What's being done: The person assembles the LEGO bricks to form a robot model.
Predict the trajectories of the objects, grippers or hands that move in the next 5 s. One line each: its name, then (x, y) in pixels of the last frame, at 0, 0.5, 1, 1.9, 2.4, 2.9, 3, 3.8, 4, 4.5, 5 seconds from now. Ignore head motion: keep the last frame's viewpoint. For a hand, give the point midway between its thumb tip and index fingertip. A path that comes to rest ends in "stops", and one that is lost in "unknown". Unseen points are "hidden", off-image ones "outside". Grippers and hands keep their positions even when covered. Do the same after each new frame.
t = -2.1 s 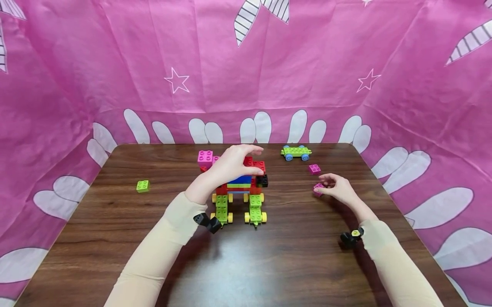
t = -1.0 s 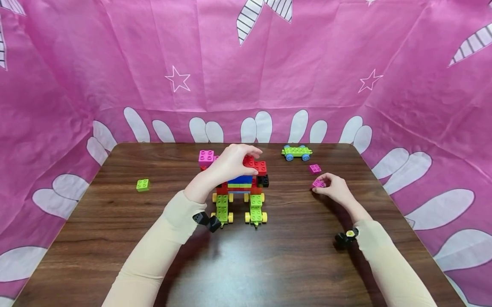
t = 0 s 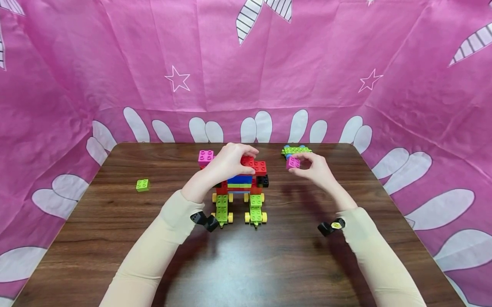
pink 2x2 brick: (294, 163) (278, 159) (271, 161) (268, 162) stops
right hand: (297, 165) (280, 161) (271, 163) (269, 165) (268, 165) (268, 165) (268, 165) (268, 166) (268, 166) (269, 165) (278, 159)

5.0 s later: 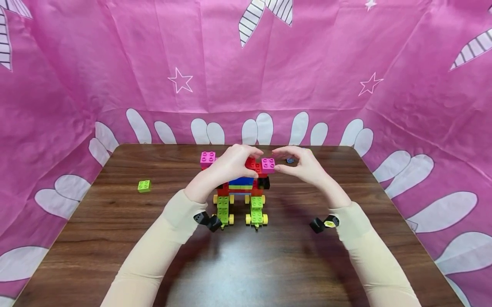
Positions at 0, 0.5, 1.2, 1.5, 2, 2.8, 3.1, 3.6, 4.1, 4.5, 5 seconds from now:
pink 2x2 brick: (317, 170) (317, 170) (317, 170) (317, 170) (316, 167) (316, 168) (316, 168) (312, 166) (302, 151) (294, 145) (288, 149)
left hand: (266, 166) (275, 163) (278, 163) (277, 163) (276, 161) (276, 161) stops
right hand: (279, 160) (302, 156) (318, 165) (320, 168) (321, 169) (321, 171) (321, 172) (317, 170) (306, 158) (297, 154) (288, 155)

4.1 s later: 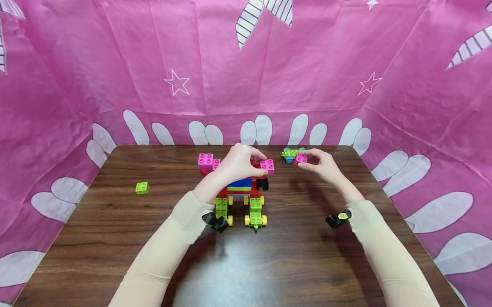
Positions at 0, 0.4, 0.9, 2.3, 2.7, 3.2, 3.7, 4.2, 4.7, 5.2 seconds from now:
pink 2x2 brick: (301, 159) (293, 156) (284, 158) (276, 160) stops
right hand: (306, 159) (296, 156) (287, 158) (277, 161) stops

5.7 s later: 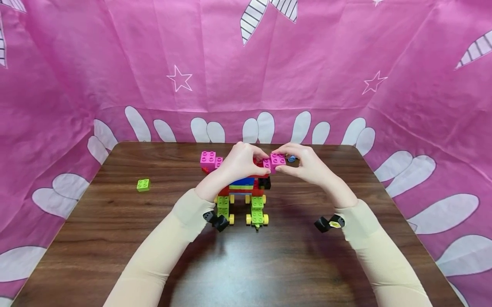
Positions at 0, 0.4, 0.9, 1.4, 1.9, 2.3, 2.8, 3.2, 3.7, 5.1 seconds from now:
pink 2x2 brick: (268, 165) (268, 165) (268, 165) (268, 165) (268, 165) (268, 165) (268, 165) (268, 164) (271, 165) (279, 163)
pink 2x2 brick: (278, 159) (278, 160) (278, 160) (278, 159) (278, 158) (278, 158) (278, 158) (277, 159) (281, 159) (289, 157)
multicolored brick robot model: (241, 187) (241, 187) (241, 187) (241, 187) (241, 187) (241, 187) (241, 187) (241, 187) (244, 187) (251, 185)
left hand: (275, 165) (275, 165) (276, 163) (270, 155) (236, 143) (218, 151) (212, 158) (212, 160) (216, 160) (217, 153)
right hand: (280, 162) (280, 162) (280, 161) (282, 160) (285, 160) (286, 160) (283, 163) (284, 161) (288, 161) (298, 158)

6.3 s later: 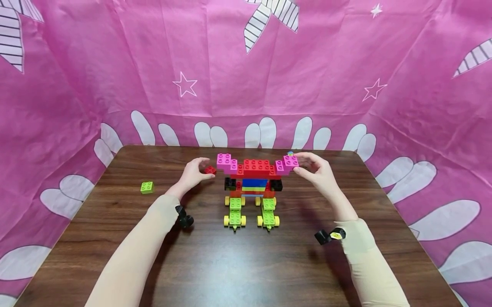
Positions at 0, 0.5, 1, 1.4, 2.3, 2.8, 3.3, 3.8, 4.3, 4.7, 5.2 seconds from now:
red 2x2 brick: (210, 171) (210, 171) (210, 171) (208, 171) (211, 145) (227, 139) (244, 143) (258, 151) stops
left hand: (215, 168) (215, 172) (214, 173) (211, 172) (215, 146) (232, 140) (250, 144) (264, 153) (266, 155) (264, 155) (262, 154)
right hand: (301, 163) (300, 163) (300, 163) (300, 163) (300, 162) (297, 155) (288, 148) (275, 151) (271, 155) stops

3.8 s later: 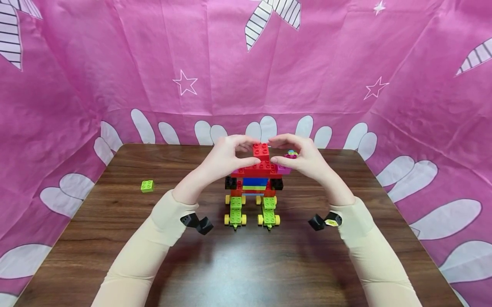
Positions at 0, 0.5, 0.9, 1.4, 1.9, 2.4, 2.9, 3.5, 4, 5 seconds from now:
left hand: (265, 152) (267, 154) (265, 154) (263, 153) (261, 156) (261, 158) stops
right hand: (276, 151) (272, 154) (271, 156) (269, 156) (268, 157) (267, 160) stops

